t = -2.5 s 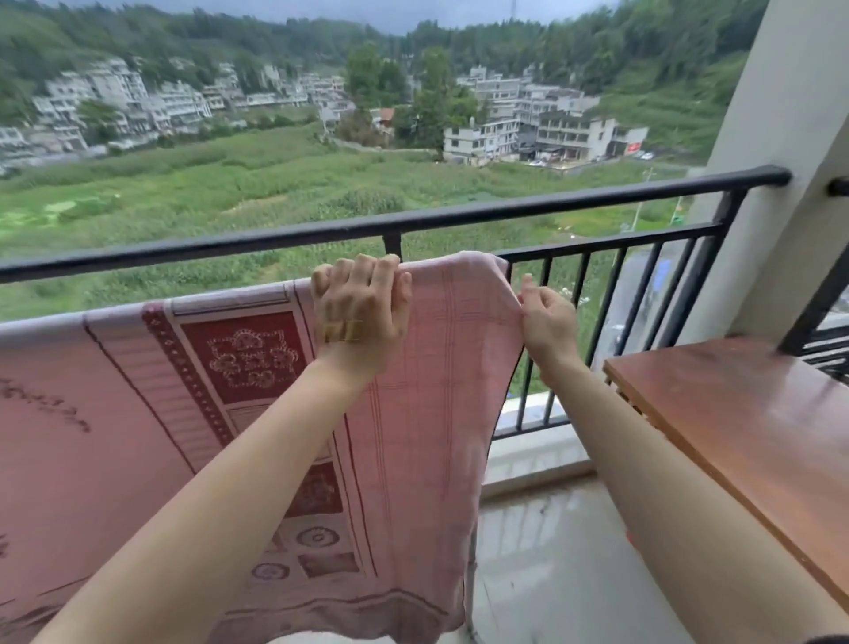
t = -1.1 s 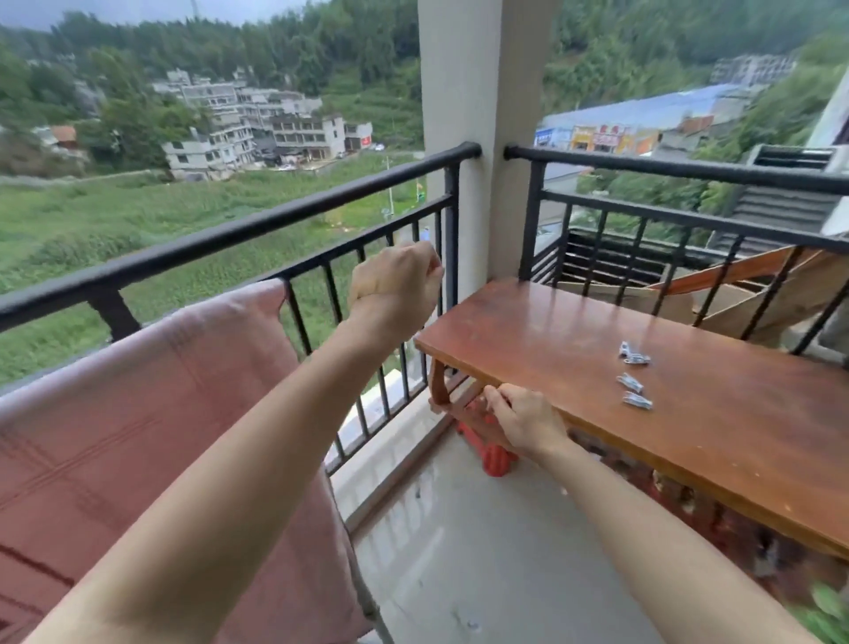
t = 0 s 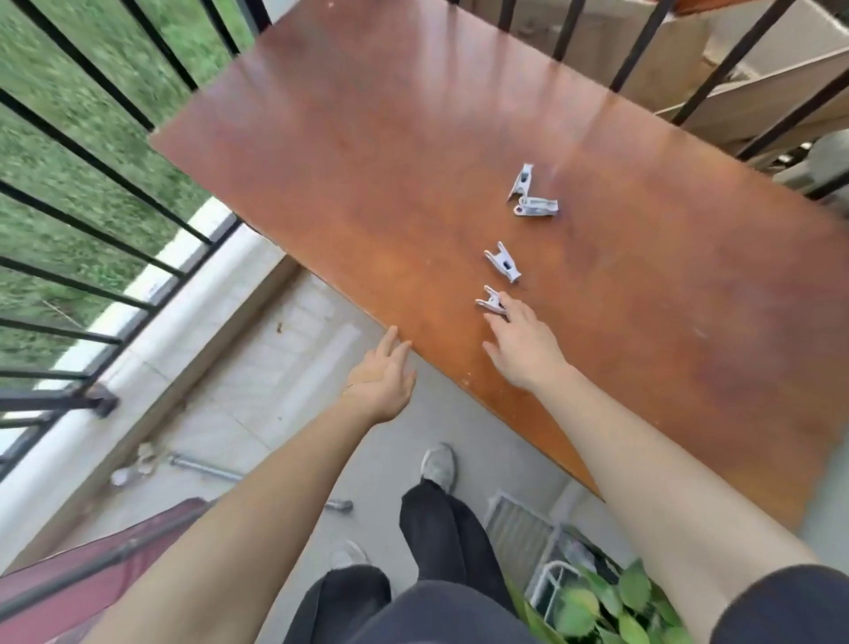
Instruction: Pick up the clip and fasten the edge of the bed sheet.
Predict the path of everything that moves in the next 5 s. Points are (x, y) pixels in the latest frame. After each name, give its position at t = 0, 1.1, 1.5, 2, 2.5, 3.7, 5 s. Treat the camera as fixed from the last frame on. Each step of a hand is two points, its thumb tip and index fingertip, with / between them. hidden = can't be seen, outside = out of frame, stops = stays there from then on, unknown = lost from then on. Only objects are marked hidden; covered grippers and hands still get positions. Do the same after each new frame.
gray plastic clip: (492, 301) outside outside hidden hidden hidden hidden
left hand: (412, 367)/(406, 343) outside unknown
right hand: (490, 342)/(492, 314) outside outside unknown

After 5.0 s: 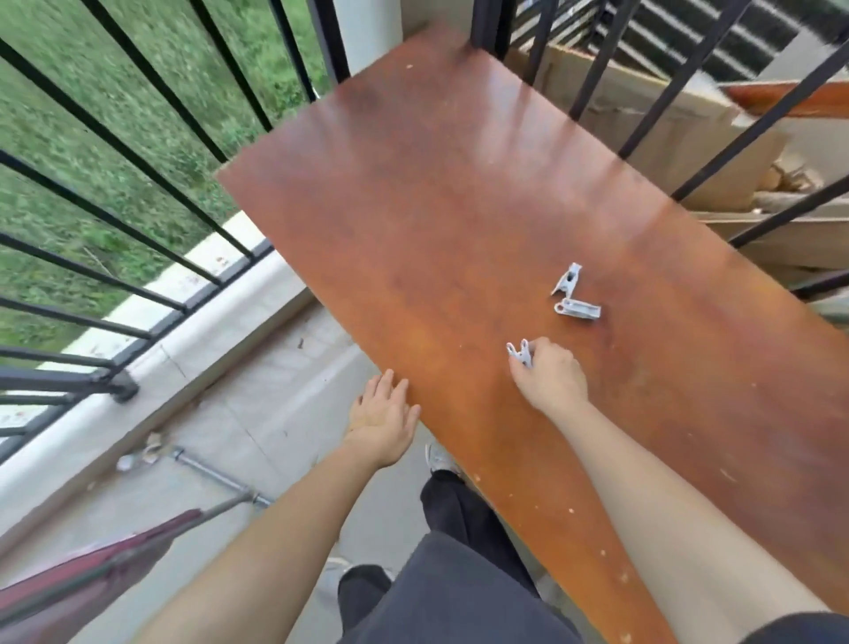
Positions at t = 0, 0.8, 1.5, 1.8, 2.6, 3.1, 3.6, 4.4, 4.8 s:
pink patterned bed sheet: (80, 584) (80, 584) outside outside outside outside outside outside outside
gray plastic clip: (520, 353) outside outside (16, 575) (90, 555) (77, 565) (17, 583) (24, 593) (24, 593)
left hand: (416, 401)/(401, 375) outside outside outside outside (3, 595)/outside (7, 590)/outside outside (254, 395)/(240, 368)
right hand: (514, 355)/(530, 354) outside outside outside/(33, 556) (79, 575)/(109, 543) (78, 567)/(101, 554) (22, 581)/(34, 567) (135, 487)/(141, 463) (333, 355)/(340, 326)

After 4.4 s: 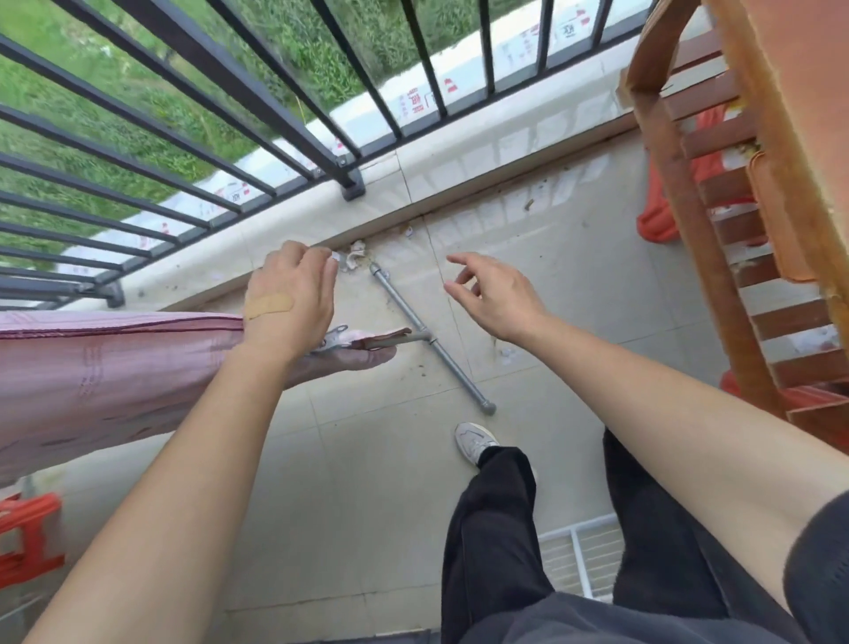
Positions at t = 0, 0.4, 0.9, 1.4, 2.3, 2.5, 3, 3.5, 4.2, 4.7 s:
gray plastic clip: hidden outside outside outside (403, 370) outside outside outside outside outside
left hand: (330, 259)/(322, 264) (679, 225)/(657, 180) outside outside (237, 516)/(223, 456) outside outside outside outside outside
right hand: (448, 283)/(450, 259) outside outside outside (409, 404)/(404, 375) outside/(58, 613) outside outside outside outside

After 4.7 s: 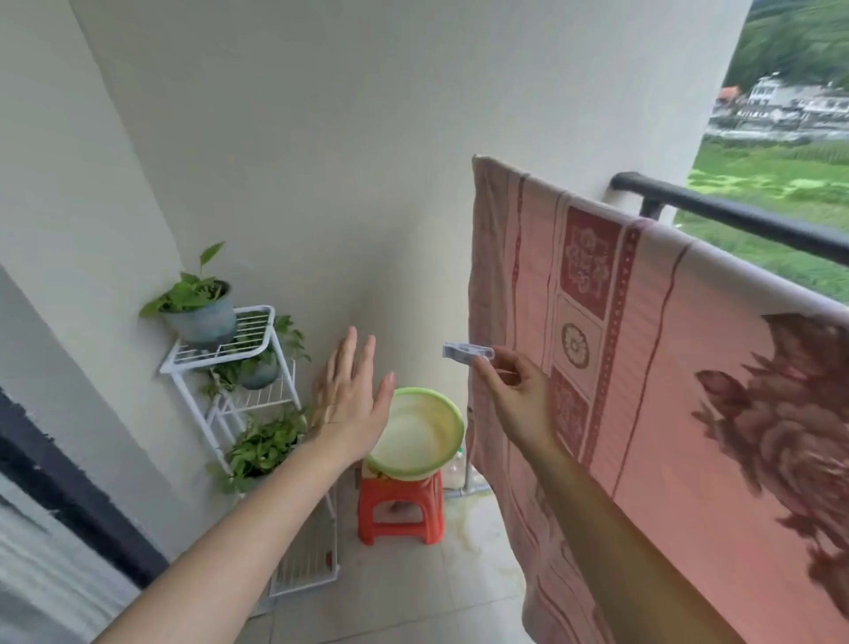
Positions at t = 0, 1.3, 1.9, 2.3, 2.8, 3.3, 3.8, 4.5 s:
pink patterned bed sheet: (663, 412) (513, 262) (495, 256) (489, 249) (472, 238) (469, 234) (464, 232) (470, 248)
gray plastic clip: (468, 353) (463, 261) (460, 237) (449, 190) (439, 144) (452, 174) (458, 187) (457, 186)
left hand: (388, 371)/(368, 334) (481, 259)/(488, 268) (468, 247)/(476, 263) (475, 241)/(479, 244) (476, 204)/(489, 212) (472, 204)/(484, 211) (470, 202)/(481, 207) (459, 236)/(465, 237)
right hand: (478, 359)/(483, 353) (473, 265)/(478, 267) (469, 241)/(477, 240) (457, 193)/(470, 190) (444, 140)/(458, 135) (455, 179)/(461, 175) (456, 195)/(470, 192) (476, 178)/(489, 158)

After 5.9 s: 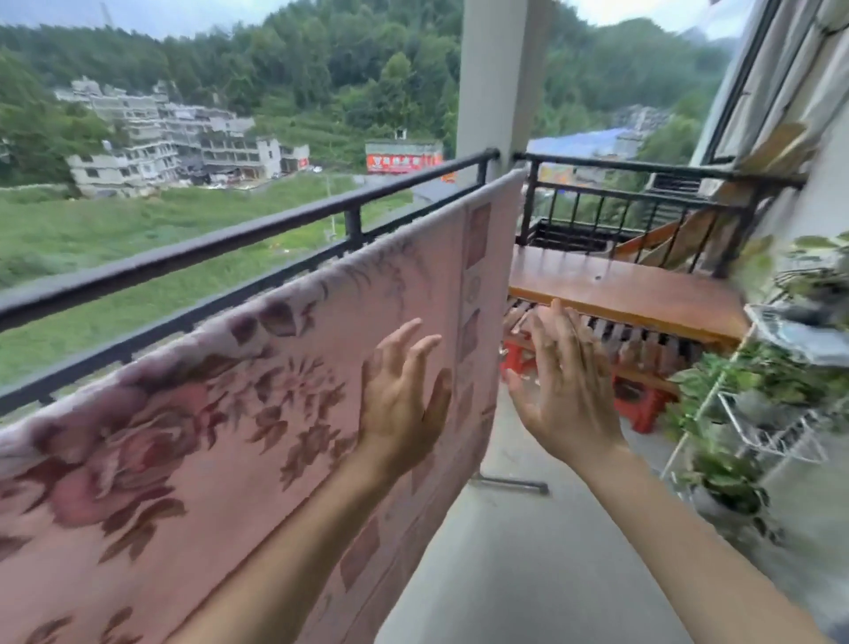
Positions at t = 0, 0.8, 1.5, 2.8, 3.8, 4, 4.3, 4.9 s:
gray plastic clip: (597, 279) (597, 279) (597, 279) (597, 279) (549, 274) (568, 292) (614, 322) (669, 458)
left hand: (442, 371)/(434, 342) (614, 234)/(605, 213) (614, 213)/(606, 204) (571, 278)/(564, 278) (576, 277)/(555, 286) (602, 302)/(592, 310) (683, 349)/(695, 364) (808, 516)/outside
right hand: (514, 373)/(540, 313) (666, 246)/(685, 218) (644, 225)/(656, 213) (595, 275)/(597, 273) (562, 268)/(559, 269) (580, 287)/(577, 289) (618, 317)/(614, 320) (659, 443)/(656, 455)

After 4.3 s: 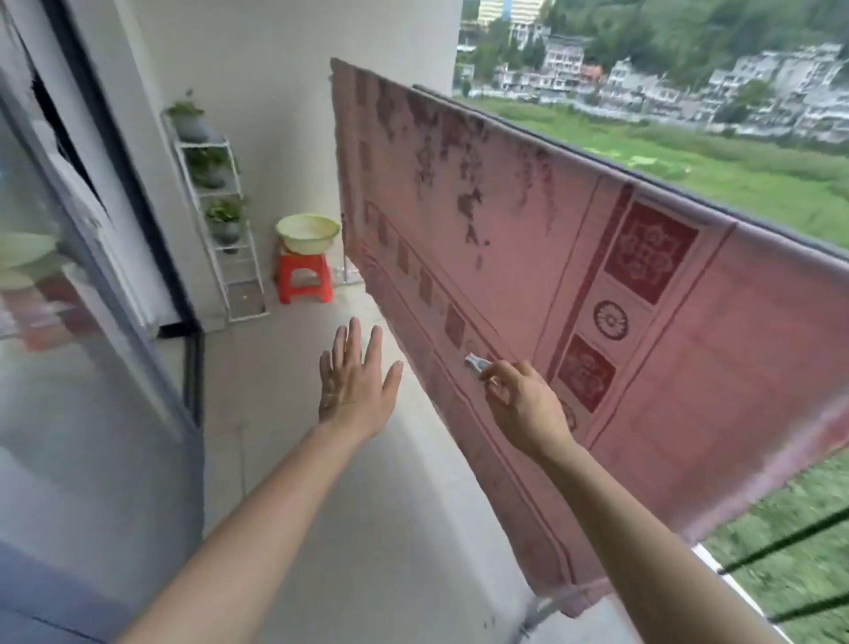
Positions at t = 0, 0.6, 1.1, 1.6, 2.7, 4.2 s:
pink patterned bed sheet: (557, 299) (557, 299) (557, 299) (557, 299) (557, 299) (365, 139)
gray plastic clip: (479, 364) (350, 262) (338, 185) (292, 141) (330, 129) (326, 132)
left hand: (395, 363)/(373, 329) (280, 275)/(259, 253) (284, 188)/(270, 173) (253, 144)/(242, 133) (315, 147)/(305, 134) (338, 158)/(338, 159)
right hand: (488, 386)/(485, 376) (361, 276)/(359, 272) (337, 193)/(344, 185) (289, 145)/(298, 142) (331, 128)/(332, 130) (322, 127)/(327, 127)

